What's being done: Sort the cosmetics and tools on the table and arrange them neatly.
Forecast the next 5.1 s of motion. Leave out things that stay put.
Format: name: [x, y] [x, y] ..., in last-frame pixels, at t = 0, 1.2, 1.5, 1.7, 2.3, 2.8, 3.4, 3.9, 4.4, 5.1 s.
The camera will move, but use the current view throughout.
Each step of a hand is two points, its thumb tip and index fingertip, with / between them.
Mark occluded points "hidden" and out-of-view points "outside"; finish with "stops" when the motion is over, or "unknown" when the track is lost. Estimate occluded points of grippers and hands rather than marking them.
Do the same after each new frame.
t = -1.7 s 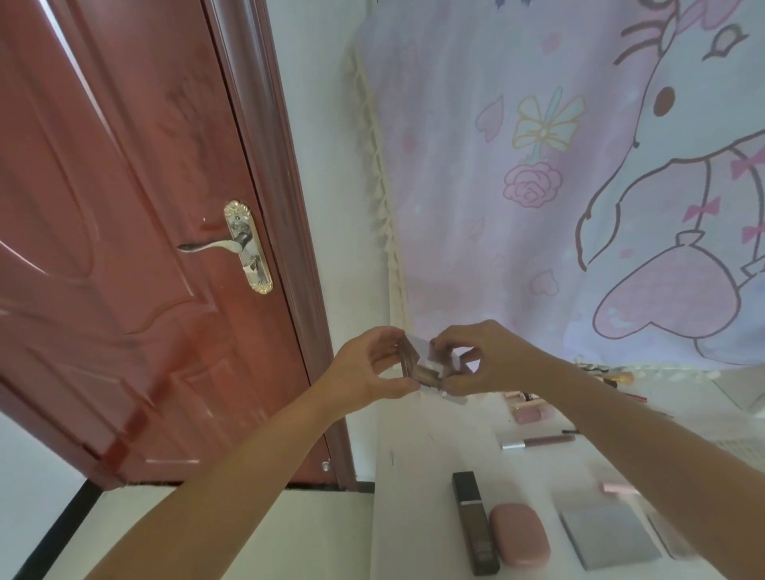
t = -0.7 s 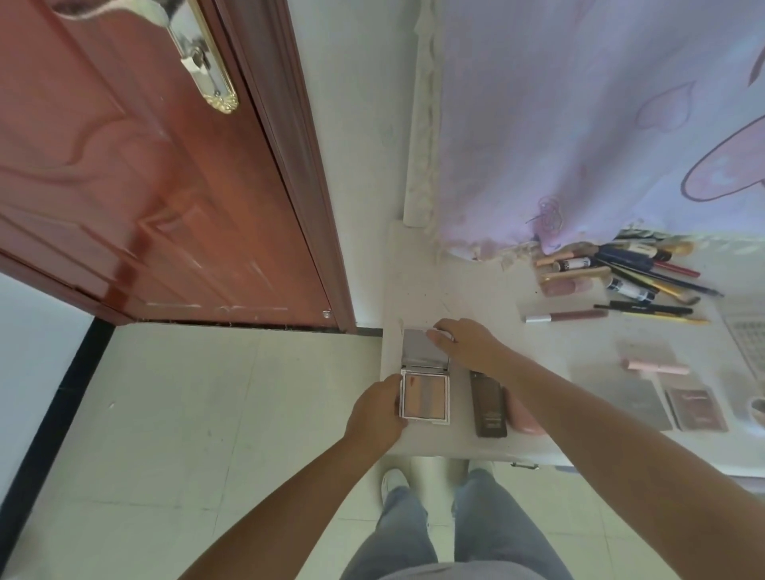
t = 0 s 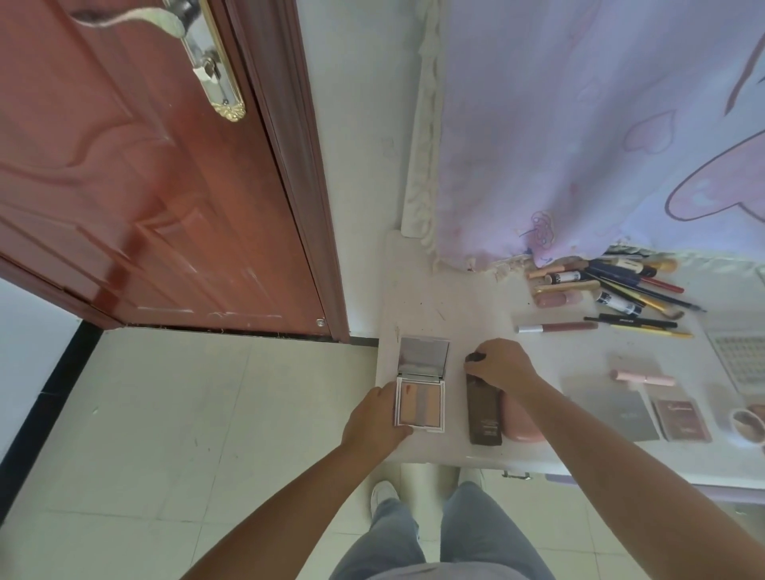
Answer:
tall brown foundation bottle: [484, 409] [452, 314] [480, 332] [480, 345] [488, 373] [486, 394] [478, 398] stops
black square bottle cap: [477, 361] [665, 292] [550, 307] [539, 327] [544, 353] [509, 380] [497, 384] stops
pink rounded powder compact: [519, 420] [519, 420] [519, 420] [519, 420] [519, 420] [519, 420] [519, 420] [519, 423] [637, 437] [729, 391]
left hand: [416, 421]/[405, 384] [427, 339]/[444, 325] [458, 353]/[470, 334] [465, 371]/[472, 353] [472, 396]/[477, 369] [411, 412]/[400, 378] [420, 417]/[405, 375] [459, 442]/[453, 407] [583, 415]/[602, 404] [681, 394]/[691, 374]
right hand: [469, 364]/[479, 370] [654, 282]/[652, 278] [536, 310]/[528, 301] [523, 329]/[514, 319] [512, 379]/[521, 347] [497, 399]/[494, 366] [511, 410]/[504, 346] [524, 448]/[506, 382] [645, 464]/[621, 390] [716, 387]/[697, 346]

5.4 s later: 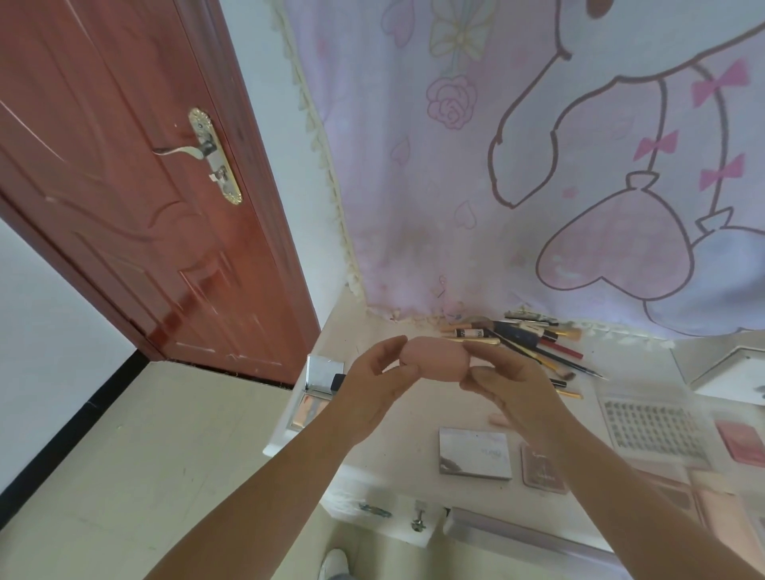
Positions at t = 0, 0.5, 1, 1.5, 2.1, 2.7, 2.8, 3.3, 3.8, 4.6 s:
pink rounded powder compact: [435, 358] [446, 348] [449, 388] [397, 437] [375, 414] [389, 417] stops
silver rectangular powder compact: [475, 453] [475, 453] [475, 453] [475, 453] [475, 453] [458, 452] [455, 449] [469, 370] [462, 400] [456, 447]
left hand: [416, 367]/[415, 340] [443, 375]/[439, 336] [439, 426]/[440, 373] [380, 488]/[385, 446] [363, 452]/[365, 444] [406, 464]/[400, 430] [428, 466]/[415, 425] [436, 389]/[446, 343] [431, 419]/[444, 372] [443, 478]/[427, 465]
right hand: [472, 373]/[456, 345] [458, 373]/[463, 346] [465, 412]/[453, 383] [412, 407]/[413, 418] [401, 385]/[405, 389] [467, 481]/[462, 447] [459, 468]/[457, 441] [469, 399]/[467, 361] [480, 385]/[473, 378] [466, 407]/[462, 410]

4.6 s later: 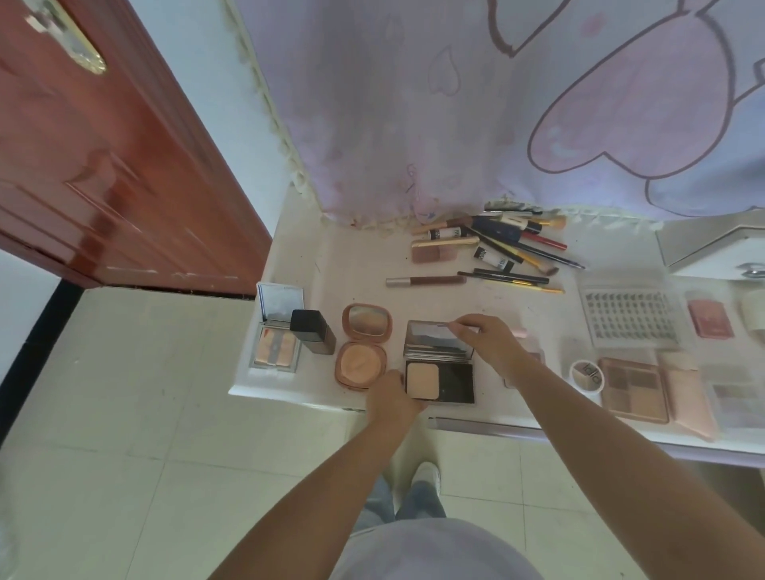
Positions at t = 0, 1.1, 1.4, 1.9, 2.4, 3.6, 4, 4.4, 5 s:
slim pink lip gloss tube: hidden [502, 333] [523, 317] [529, 350] [422, 309] [472, 356] [463, 369] [428, 290] [314, 238]
left hand: [427, 396]/[410, 384] [418, 386]/[407, 383] [433, 369]/[424, 353] [517, 343]/[512, 324] [421, 312]/[412, 331] [457, 358]/[454, 352] [456, 373]/[449, 366] [372, 285]/[370, 268] [264, 258]/[273, 253]
right hand: [448, 324]/[443, 325] [512, 338]/[508, 324] [536, 326]/[532, 321] [551, 353]/[537, 344] [631, 332]/[614, 325] [478, 364]/[465, 352] [473, 375]/[459, 362] [430, 290]/[421, 285] [318, 232]/[316, 230]

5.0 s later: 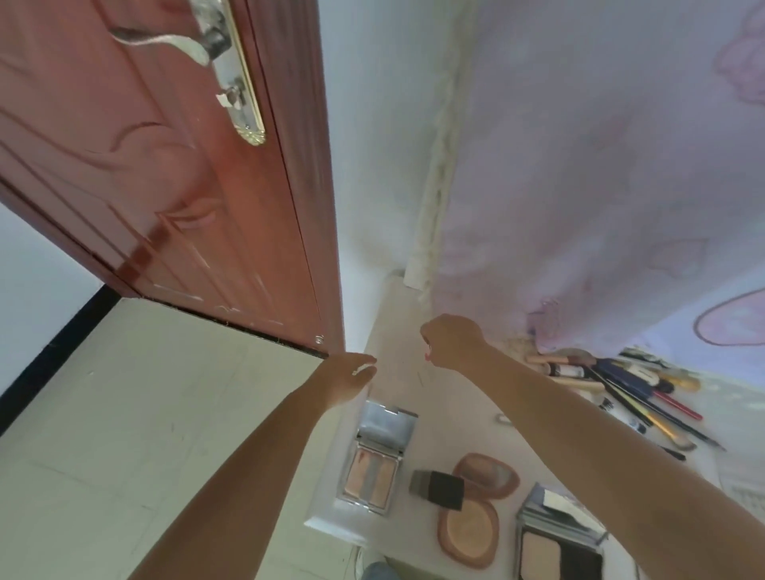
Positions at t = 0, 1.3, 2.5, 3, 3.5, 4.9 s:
small clear-lidded eyeshadow quad: [664, 578] [664, 578] [664, 578] outside outside outside
left hand: [374, 367]/[377, 356] [363, 379]/[377, 355] [657, 517]/[652, 482] outside/[676, 535] outside outside
right hand: [433, 345]/[427, 340] [425, 339]/[419, 335] [685, 579]/[668, 520] outside outside [738, 574]/[713, 534]

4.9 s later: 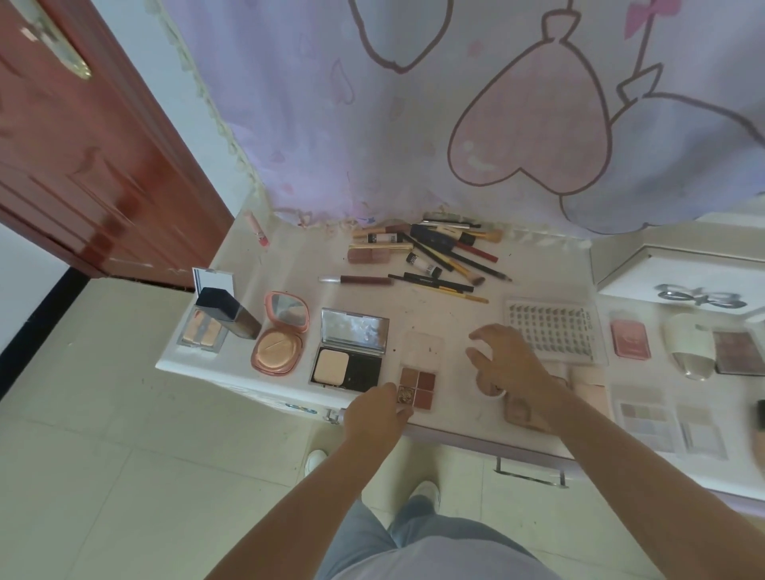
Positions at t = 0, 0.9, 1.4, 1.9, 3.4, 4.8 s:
small clear-lidded eyeshadow quad: [417, 385] hidden hidden [425, 370] stops
small round concealer pot: [488, 383] [495, 353] [488, 363] [500, 364] [463, 395] [463, 395]
round white-rimmed pot lid: hidden [488, 346] [480, 359] [456, 380] [466, 361] [466, 361]
four-pan contour palette with pink lid: [530, 408] [530, 408] [530, 408] [530, 408] [533, 401] [548, 376]
left hand: [409, 398]/[392, 392] [494, 347]/[487, 334] [486, 349]/[472, 340] [443, 347]/[465, 389] [451, 384]/[446, 385] [514, 353]/[518, 362]
right hand: [465, 347]/[467, 331] [497, 322]/[469, 364] [489, 330]/[460, 381] [487, 376]/[490, 352] [514, 438]/[514, 382] [571, 339]/[561, 350]

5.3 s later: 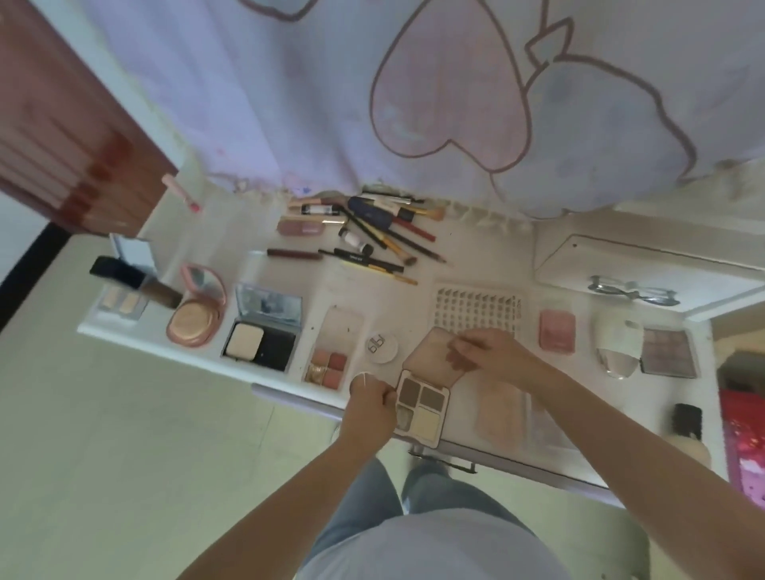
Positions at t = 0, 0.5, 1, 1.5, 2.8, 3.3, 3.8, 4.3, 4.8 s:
peach cosmetic tube: [501, 411] [501, 411] [501, 411] [502, 410] [580, 344] [555, 380] [519, 462] [507, 434] [506, 429]
left hand: [383, 387]/[388, 408] [386, 381]/[395, 392] [402, 403]/[409, 407] [447, 410]/[441, 392] [533, 317]/[532, 329] [518, 350]/[513, 371] [503, 433]/[489, 453] [479, 443]/[462, 421] [481, 436]/[455, 434]
right hand: [451, 343]/[442, 351] [449, 330]/[446, 347] [440, 323]/[441, 338] [489, 372]/[483, 346] [569, 287]/[568, 283] [557, 337]/[546, 309] [534, 408]/[535, 413] [513, 385]/[495, 381] [500, 377]/[492, 378]

